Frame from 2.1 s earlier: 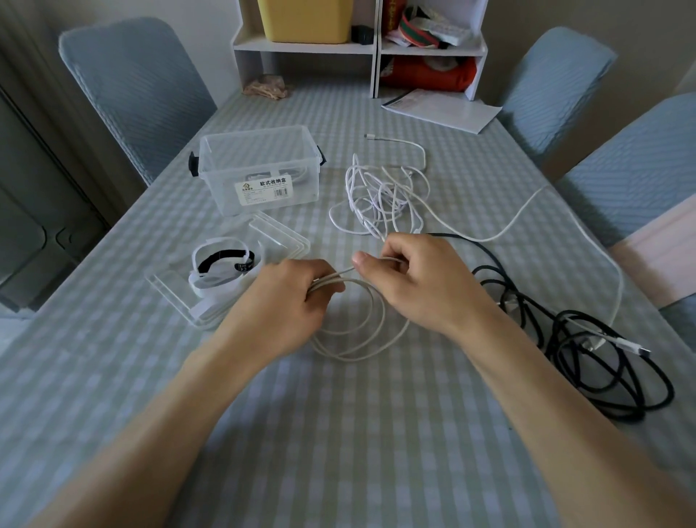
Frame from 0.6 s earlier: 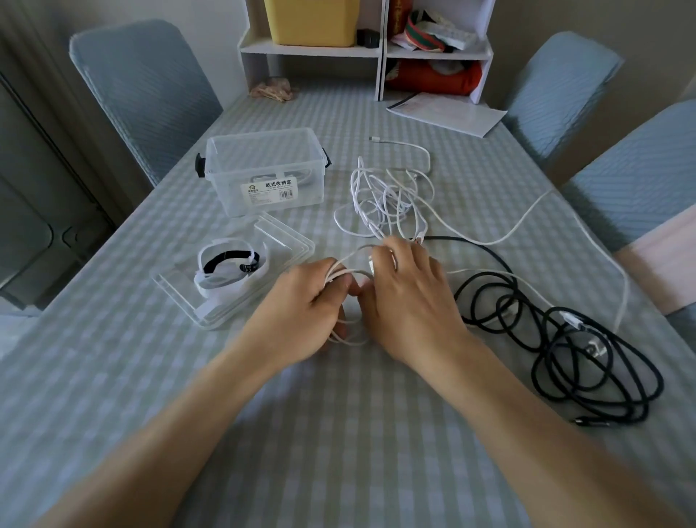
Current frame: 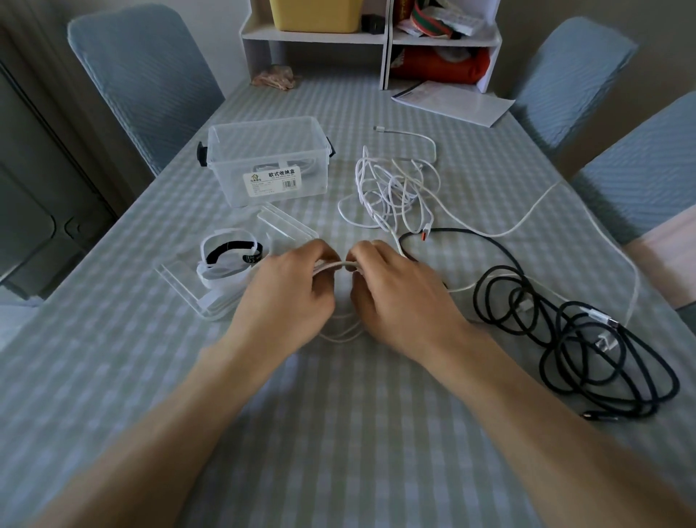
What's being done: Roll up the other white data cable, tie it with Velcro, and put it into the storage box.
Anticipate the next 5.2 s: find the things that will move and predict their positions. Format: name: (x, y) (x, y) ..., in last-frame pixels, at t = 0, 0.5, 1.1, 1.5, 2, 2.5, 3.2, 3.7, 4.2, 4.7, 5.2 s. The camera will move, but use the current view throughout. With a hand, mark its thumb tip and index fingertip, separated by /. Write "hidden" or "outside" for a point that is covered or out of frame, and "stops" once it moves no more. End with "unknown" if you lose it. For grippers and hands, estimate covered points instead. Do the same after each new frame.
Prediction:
white data cable: (343, 292) (335, 273) (338, 278) (351, 278) (335, 274) (317, 273) (320, 278) (342, 275) (338, 271) (373, 261) (351, 277)
left hand: (323, 270)/(339, 262) (304, 238)/(311, 235) (326, 237)/(308, 253) (328, 231)/(331, 252) (306, 239)/(273, 248) (302, 230)/(269, 238) (311, 238)/(278, 246) (340, 253)/(313, 242) (330, 235)/(328, 240) (300, 238)/(314, 246) (346, 226)/(344, 241)
right hand: (356, 279)/(354, 269) (364, 272)/(368, 280) (370, 267)/(374, 291) (370, 276)/(351, 261) (354, 260)/(334, 255) (367, 251)/(370, 265) (400, 245)/(387, 236) (365, 270)/(361, 269) (349, 252)/(358, 272) (388, 234)/(379, 250) (361, 254)/(366, 270)

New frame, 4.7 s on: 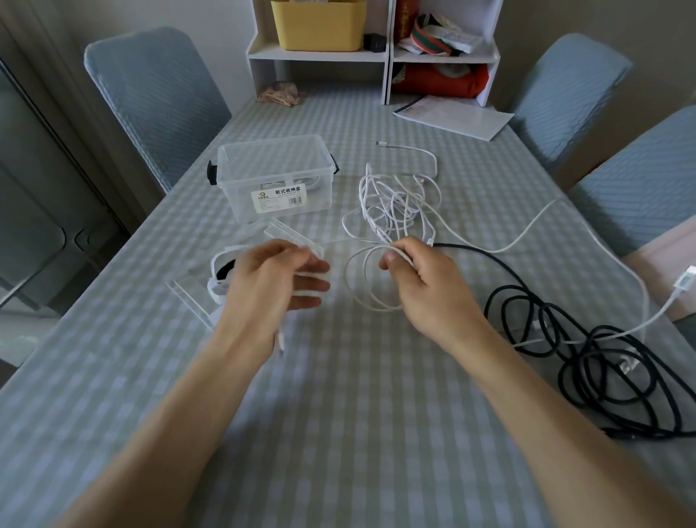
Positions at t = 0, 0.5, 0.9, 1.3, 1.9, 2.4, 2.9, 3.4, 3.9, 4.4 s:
white data cable: (376, 277) (355, 292) (361, 298) (335, 260) (322, 250) (361, 281) (362, 299) (372, 317) (370, 312) (359, 304)
left hand: (307, 255)/(320, 263) (350, 245)/(349, 258) (353, 270)/(331, 294) (298, 264)/(323, 265) (301, 272)/(318, 262) (334, 279)/(341, 284) (338, 273)/(332, 277) (336, 307)/(349, 283) (330, 308)/(335, 301) (335, 284)/(332, 276)
right hand: (391, 251)/(382, 266) (365, 270)/(370, 285) (362, 273)/(364, 287) (376, 285)/(348, 264) (361, 270)/(337, 260) (378, 256)/(360, 284) (374, 279)/(381, 297) (378, 297)/(379, 295) (372, 279)/(393, 295) (361, 280)/(384, 299)

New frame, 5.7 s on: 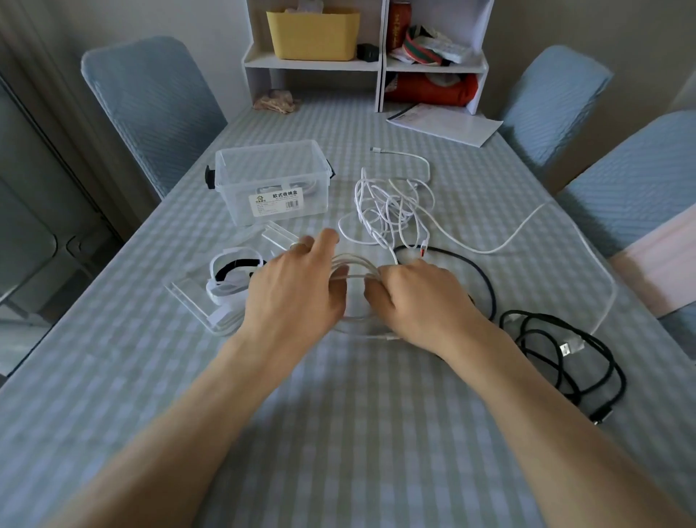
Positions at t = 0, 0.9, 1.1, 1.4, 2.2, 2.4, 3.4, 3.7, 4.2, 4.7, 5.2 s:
white data cable: (352, 285) (315, 270) (313, 258) (311, 259) (341, 248) (328, 251) (299, 235) (311, 255) (332, 285) (344, 276) (343, 268)
black cable: (549, 348) (513, 347) (521, 343) (533, 346) (527, 341) stops
left hand: (337, 271)/(335, 251) (304, 264)/(317, 268) (308, 257)/(312, 267) (301, 248)/(310, 265) (310, 225)/(311, 205) (300, 233)/(316, 234) (270, 215)/(270, 245) (284, 233)/(279, 264) (335, 267)/(311, 285) (334, 250)/(309, 275) (332, 240)/(320, 276)
right hand: (364, 273)/(388, 296) (360, 297)/(395, 298) (379, 293)/(410, 287) (407, 312)/(431, 312) (337, 257)/(346, 211) (338, 233)/(356, 264) (331, 253)/(335, 289) (348, 236)/(361, 214) (348, 264)/(357, 271) (344, 250)/(365, 270) (358, 233)/(353, 266)

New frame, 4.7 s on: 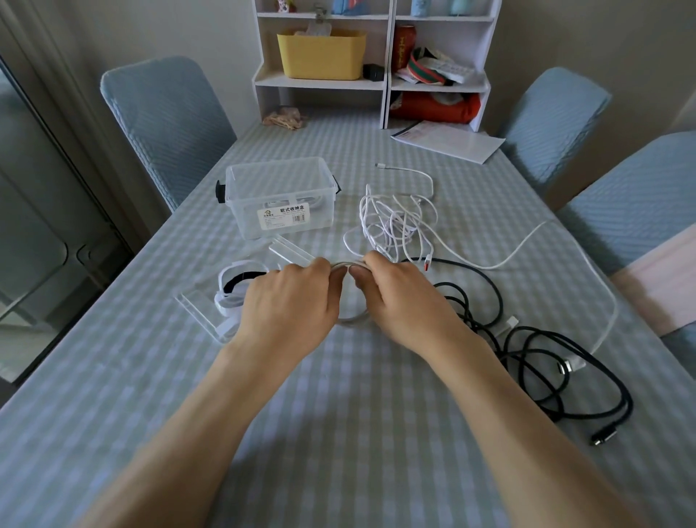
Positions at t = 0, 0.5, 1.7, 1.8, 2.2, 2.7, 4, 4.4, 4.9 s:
white data cable: (348, 291) (347, 283) (333, 283) (337, 294) (352, 299) (322, 319) (199, 281) (191, 272) (189, 275)
bunch of white and black Velcro strips: (236, 288) (236, 288) (236, 288) (236, 288) (236, 288) (236, 288) (238, 263) (253, 272) (235, 290)
left hand: (338, 265)/(314, 289) (336, 255)/(324, 290) (325, 306)/(316, 268) (326, 314)/(323, 280) (328, 321)/(320, 296) (320, 306)/(302, 318) (197, 289)/(187, 311) (210, 270)/(196, 304) (225, 274)/(230, 297)
right hand: (348, 265)/(368, 285) (362, 249)/(357, 281) (343, 286)/(340, 300) (347, 293)/(347, 307) (348, 274)/(363, 305) (325, 302)/(339, 329) (247, 214)/(248, 229) (258, 234)/(267, 247) (219, 251)/(273, 284)

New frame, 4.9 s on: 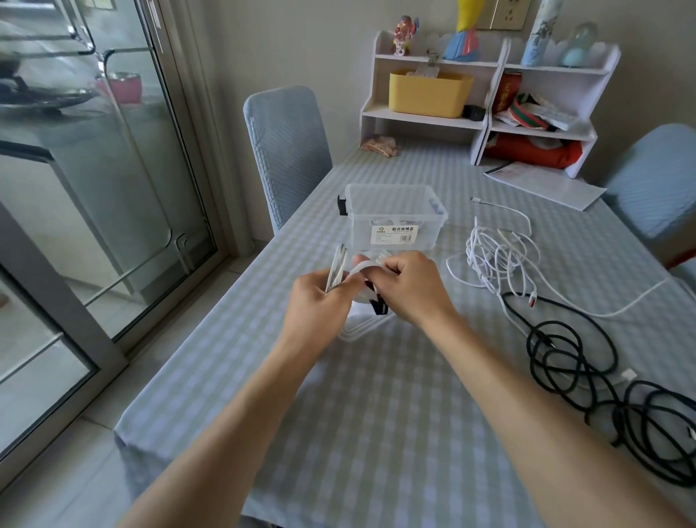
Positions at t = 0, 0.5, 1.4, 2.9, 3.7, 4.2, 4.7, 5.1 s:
white data cable: (336, 272) (346, 273) (313, 263) (295, 265) (302, 279) (311, 278) (346, 293) (383, 318)
bunch of white and black Velcro strips: (371, 292) (375, 294) (391, 292) (377, 289) (372, 305) (382, 290) (390, 291) (390, 291)
white Velcro strip: (368, 267) (378, 269) (371, 270) (356, 256) (366, 291) (364, 278) (403, 295) (466, 333)
left hand: (361, 277)/(371, 297) (362, 284)/(352, 300) (338, 269)/(332, 279) (343, 279)/(327, 286) (336, 272)/(322, 280) (345, 272)/(350, 277) (385, 305)/(396, 308) (419, 333)/(418, 342)
right hand: (355, 257)/(392, 293) (385, 268)/(385, 281) (406, 275)/(417, 289) (405, 229)/(393, 236) (386, 292)/(379, 310) (397, 254)/(403, 246) (389, 317)/(389, 281) (467, 332)/(465, 343)

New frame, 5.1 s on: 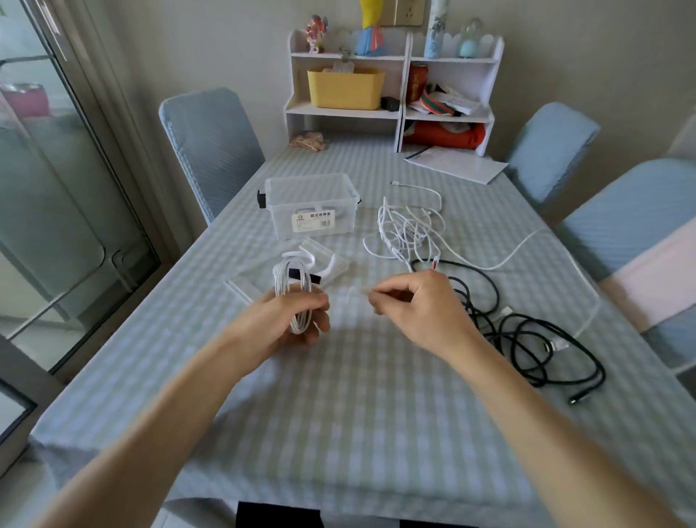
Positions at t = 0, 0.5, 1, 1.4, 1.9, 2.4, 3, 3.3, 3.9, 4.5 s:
white data cable: (293, 292) (355, 275) (381, 302) (374, 302) (377, 331) (392, 345) (390, 336) (376, 330) (383, 334) (386, 336)
white Velcro strip: (350, 290) (397, 304) (395, 331) (389, 350) (389, 356) (395, 356) (397, 334) stops
left hand: (326, 301)/(326, 308) (382, 286)/(378, 288) (388, 329)/(375, 318) (396, 329)/(365, 312) (365, 330)/(354, 324) (383, 332)/(372, 327) (389, 335)/(370, 321) (384, 355)/(393, 304) (373, 347)/(377, 338) (374, 345)/(380, 336)
right hand: (368, 294)/(367, 304) (394, 312)/(390, 327) (400, 324)/(403, 319) (379, 354)/(385, 323) (381, 366)/(380, 322) (390, 368)/(388, 322) (399, 343)/(391, 342) (398, 342)/(394, 349) (396, 349)/(394, 346) (398, 350)/(394, 347)

